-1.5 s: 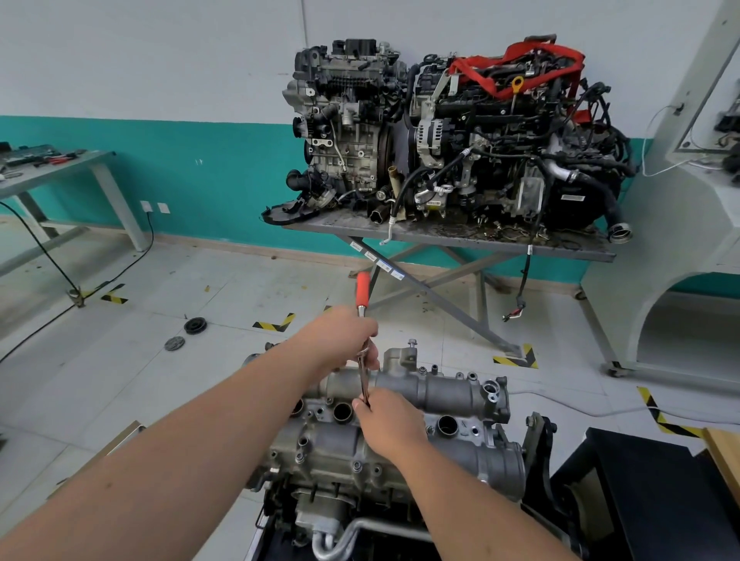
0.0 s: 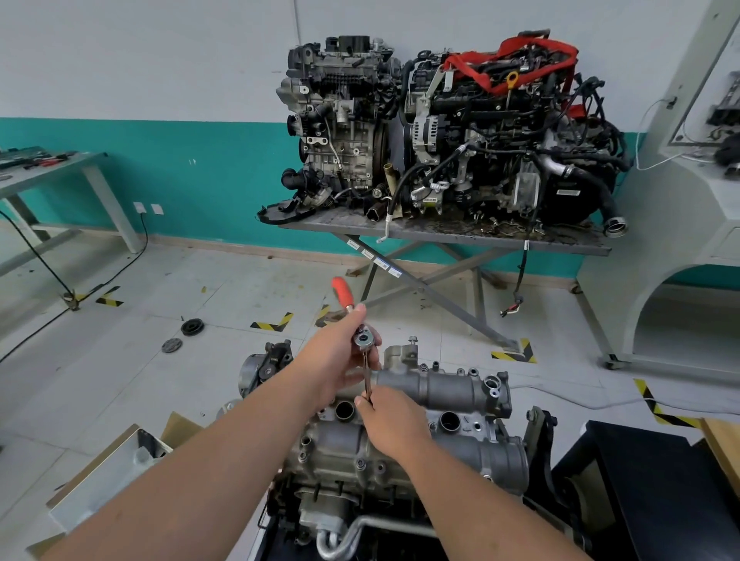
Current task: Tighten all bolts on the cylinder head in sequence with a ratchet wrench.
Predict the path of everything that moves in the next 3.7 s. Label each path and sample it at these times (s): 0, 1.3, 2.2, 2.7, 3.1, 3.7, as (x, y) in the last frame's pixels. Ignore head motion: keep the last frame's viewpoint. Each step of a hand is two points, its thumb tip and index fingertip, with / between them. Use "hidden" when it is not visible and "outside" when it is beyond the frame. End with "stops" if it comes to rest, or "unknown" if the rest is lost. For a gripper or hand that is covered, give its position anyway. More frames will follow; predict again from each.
red-handled ratchet wrench: (350, 310) (420, 339) (471, 376) outside hidden outside
steel socket extension bar: (368, 379) hidden (410, 355) outside outside outside
left hand: (364, 308)/(377, 343) (368, 357)/(380, 346) (429, 359)/(417, 382) outside/(690, 467) outside outside
right hand: (358, 395)/(371, 418) (362, 347)/(379, 346) (422, 316)/(407, 328) outside outside unknown

